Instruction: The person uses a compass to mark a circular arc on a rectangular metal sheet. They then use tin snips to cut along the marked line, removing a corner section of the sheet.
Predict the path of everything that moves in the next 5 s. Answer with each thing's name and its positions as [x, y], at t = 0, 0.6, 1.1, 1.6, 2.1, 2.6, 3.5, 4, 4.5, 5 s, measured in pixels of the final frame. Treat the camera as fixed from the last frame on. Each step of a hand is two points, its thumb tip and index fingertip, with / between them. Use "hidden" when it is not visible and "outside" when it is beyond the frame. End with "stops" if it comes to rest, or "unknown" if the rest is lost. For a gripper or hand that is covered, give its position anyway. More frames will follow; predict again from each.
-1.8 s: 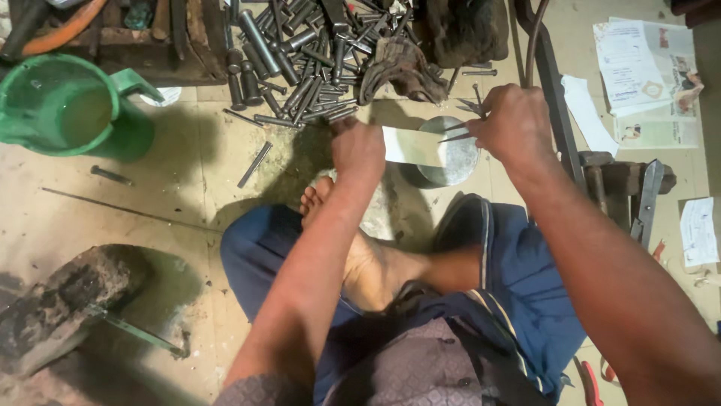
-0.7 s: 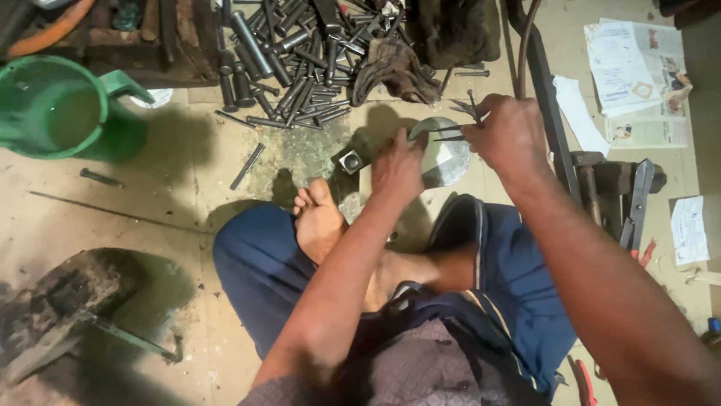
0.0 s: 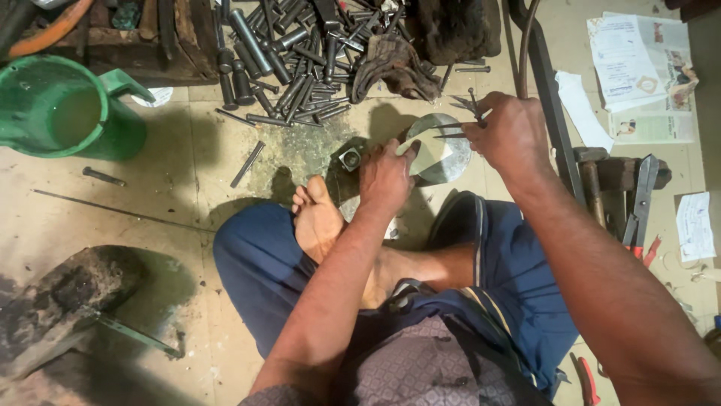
rectangular metal sheet: [421, 156] [419, 156] [416, 155] [434, 148] [433, 146] [431, 111] [421, 111] [428, 112] [468, 128] [482, 171]
metal compass (divider): [466, 130] [465, 131] [514, 122] [529, 177] [538, 195] [524, 200] [477, 151] [470, 149] [465, 154] [462, 157]
left hand: [409, 178]/[414, 146] [411, 184]/[407, 131] [398, 190]/[374, 146] [411, 168]/[389, 131] [420, 171]/[394, 162] [437, 140]/[407, 84] [426, 136]/[415, 97] [429, 130]/[407, 92] [446, 98]/[455, 98] [474, 123]/[485, 117]
right hand: [465, 124]/[478, 109] [470, 127]/[483, 105] [513, 121]/[532, 109] [543, 181]/[557, 171] [546, 197]/[553, 193] [532, 200]/[540, 194] [478, 155]/[478, 136] [488, 156]/[463, 142] [503, 157]/[464, 150] [491, 151]/[465, 156]

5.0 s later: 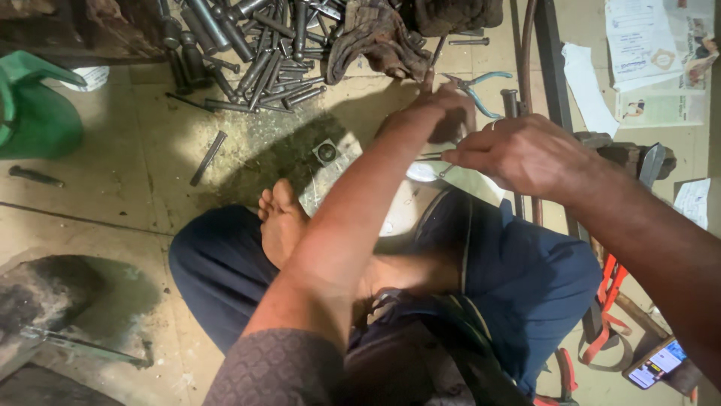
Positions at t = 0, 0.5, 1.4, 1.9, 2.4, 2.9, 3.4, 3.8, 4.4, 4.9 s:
rectangular metal sheet: [473, 168] [461, 171] [444, 195] [445, 195] [445, 196] [444, 196] [435, 202] [435, 198] [447, 187] [459, 173]
metal compass (divider): [451, 157] [447, 156] [443, 155] [442, 155] [441, 154] [441, 153] [441, 153] [439, 153] [436, 137] [448, 136]
left hand: [467, 110]/[480, 103] [466, 226]/[465, 195] [433, 199]/[416, 156] [430, 200]/[415, 155] [431, 201]/[416, 154] [430, 202]/[417, 154] [416, 206]/[412, 170] [433, 205]/[406, 187] [450, 202]/[440, 204] [463, 185]/[469, 193]
right hand: [484, 151]/[454, 156] [491, 152]/[448, 151] [466, 157]/[440, 150] [465, 154]/[439, 149] [461, 151]/[435, 146] [479, 150]/[441, 144] [468, 157]/[442, 152] [465, 159]/[437, 154] [447, 138]/[434, 122] [457, 140]/[450, 112]

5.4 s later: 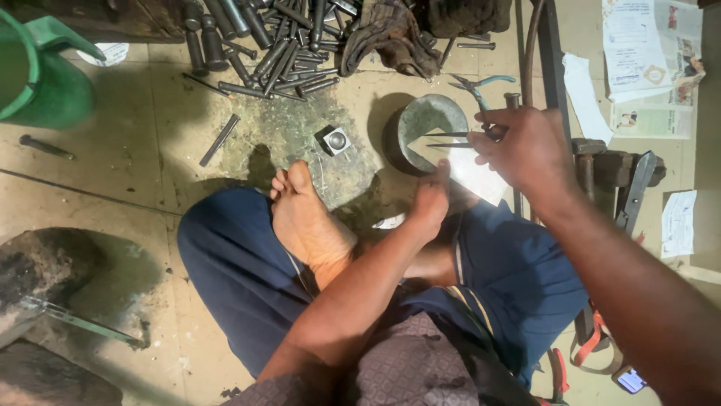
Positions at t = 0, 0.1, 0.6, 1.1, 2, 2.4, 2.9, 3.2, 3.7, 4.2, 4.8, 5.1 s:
rectangular metal sheet: [462, 166] [462, 166] [461, 164] [459, 165] [461, 164] [454, 172] [419, 175] [392, 157] [386, 140] [387, 145] [400, 165] [416, 174]
metal compass (divider): [466, 139] [468, 140] [468, 141] [465, 143] [464, 138] [454, 141] [446, 137] [442, 134] [436, 126] [435, 115] [445, 114] [455, 115]
left hand: [445, 159]/[458, 183] [443, 163]/[459, 188] [458, 169]/[467, 185] [458, 169]/[464, 182] [460, 170]/[465, 186] [450, 183]/[451, 185] [404, 176]/[402, 180] [372, 150]/[371, 148] [363, 101]/[367, 111] [363, 117]/[367, 125] [377, 160]/[379, 167] [409, 182]/[399, 184]
right hand: [475, 136]/[485, 119] [477, 137]/[486, 124] [474, 138]/[486, 121] [472, 143]/[486, 125] [468, 139]/[475, 113] [460, 150]/[457, 130] [454, 143]/[447, 126] [459, 139]/[446, 125] [457, 130]/[437, 119] [449, 111]/[433, 90] [455, 109]/[457, 80] [461, 111]/[471, 87]

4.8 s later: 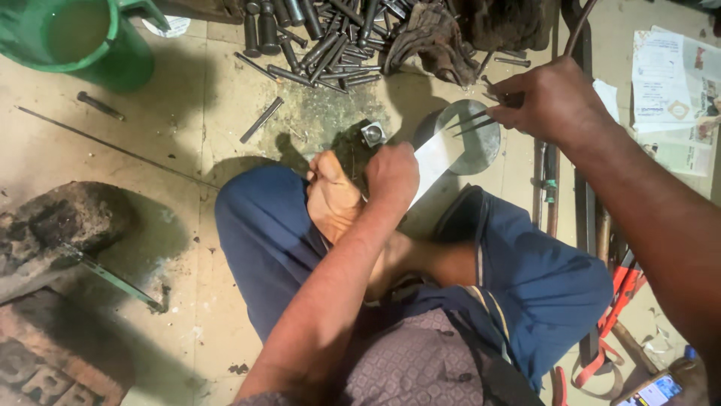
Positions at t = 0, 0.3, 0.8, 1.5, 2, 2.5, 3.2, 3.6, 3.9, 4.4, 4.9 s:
rectangular metal sheet: [429, 165] [445, 175] [471, 171] [505, 154] [493, 140] [493, 148] [490, 128] [484, 98] [460, 93] [429, 87] [417, 121]
metal compass (divider): [483, 118] [493, 120] [499, 125] [501, 125] stops
left hand: [408, 158]/[409, 164] [437, 182]/[427, 183] [469, 181]/[461, 193] [506, 158]/[517, 168] [423, 137]/[431, 113] [505, 115]/[508, 113] [502, 129]/[516, 112] [492, 93]/[494, 74] [464, 78]/[458, 60] [426, 85]/[411, 72] [405, 125]/[354, 122]
right hand: [495, 114]/[499, 87] [501, 116]/[512, 95] [509, 120]/[523, 106] [510, 115]/[529, 98] [511, 116]/[523, 104] [509, 121]/[526, 102] [510, 120]/[527, 103] [511, 120]/[526, 101] [510, 119]/[527, 99] [510, 120]/[525, 104] [514, 125]/[527, 115]

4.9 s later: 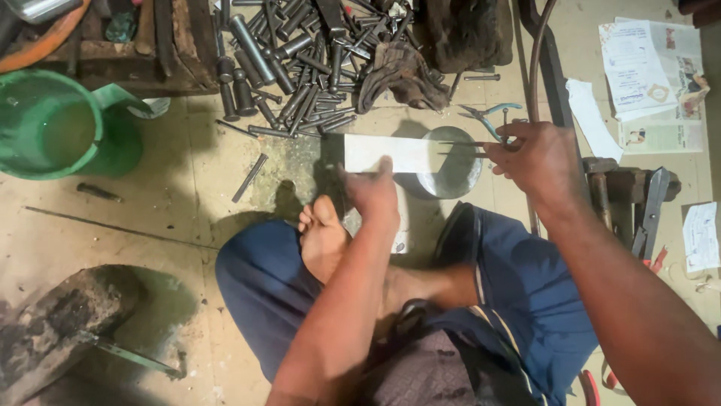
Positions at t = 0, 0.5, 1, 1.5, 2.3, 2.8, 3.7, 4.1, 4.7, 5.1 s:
rectangular metal sheet: [397, 155] [412, 188] [444, 193] [475, 173] [444, 180] [491, 245] [494, 259] [478, 221] [439, 201] [442, 207]
metal compass (divider): [481, 149] [484, 150] [487, 149] [493, 148] [605, 270] [593, 278] [585, 271] [587, 269] [536, 209] [523, 205]
left hand: [386, 159]/[338, 163] [460, 271]/[452, 256] [448, 270]/[435, 220] [511, 210]/[515, 187] [467, 217]/[473, 205] [508, 298]/[518, 295] [511, 320]/[520, 312] [462, 251]/[499, 188] [422, 238]/[439, 190] [425, 237]/[443, 190]
right hand: [488, 148]/[499, 136] [493, 149]/[507, 135] [494, 149]/[509, 136] [500, 148]/[513, 137] [611, 274]/[616, 267] [596, 276]/[601, 271] [594, 276]/[599, 270] [593, 278]/[601, 270] [542, 214]/[552, 201] [531, 208]/[541, 197]

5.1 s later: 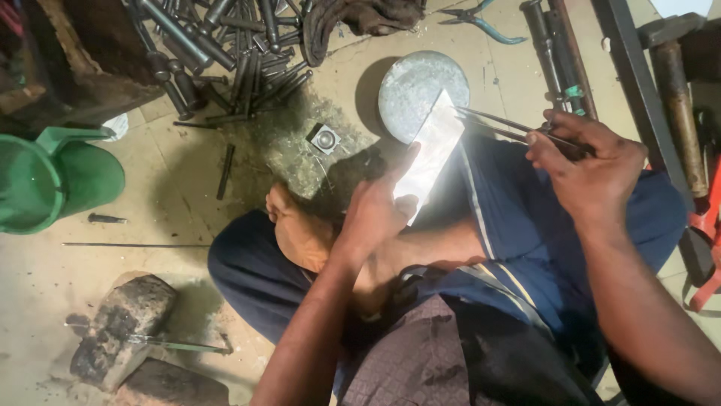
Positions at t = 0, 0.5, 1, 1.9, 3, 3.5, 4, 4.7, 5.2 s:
rectangular metal sheet: [428, 156] [428, 156] [429, 155] [428, 154] [427, 153] [421, 152] [419, 151] [422, 156] [416, 111]
metal compass (divider): [525, 133] [514, 130] [514, 125] [513, 123] [470, 115] [463, 107] [461, 99] [498, 106] [511, 140]
left hand: [407, 199]/[416, 140] [408, 202]/[415, 141] [408, 203]/[416, 141] [409, 202]/[416, 139] [408, 203]/[412, 141] [401, 193]/[399, 136] [401, 188]/[390, 154] [403, 192]/[392, 162] [392, 154]/[366, 135]
right hand: [534, 136]/[549, 117] [521, 131]/[535, 117] [522, 124]/[538, 112] [519, 122]/[534, 105] [477, 127]/[469, 102] [476, 111]/[458, 90] [469, 99]/[462, 70] [501, 102]/[517, 82] [538, 149]/[536, 134]

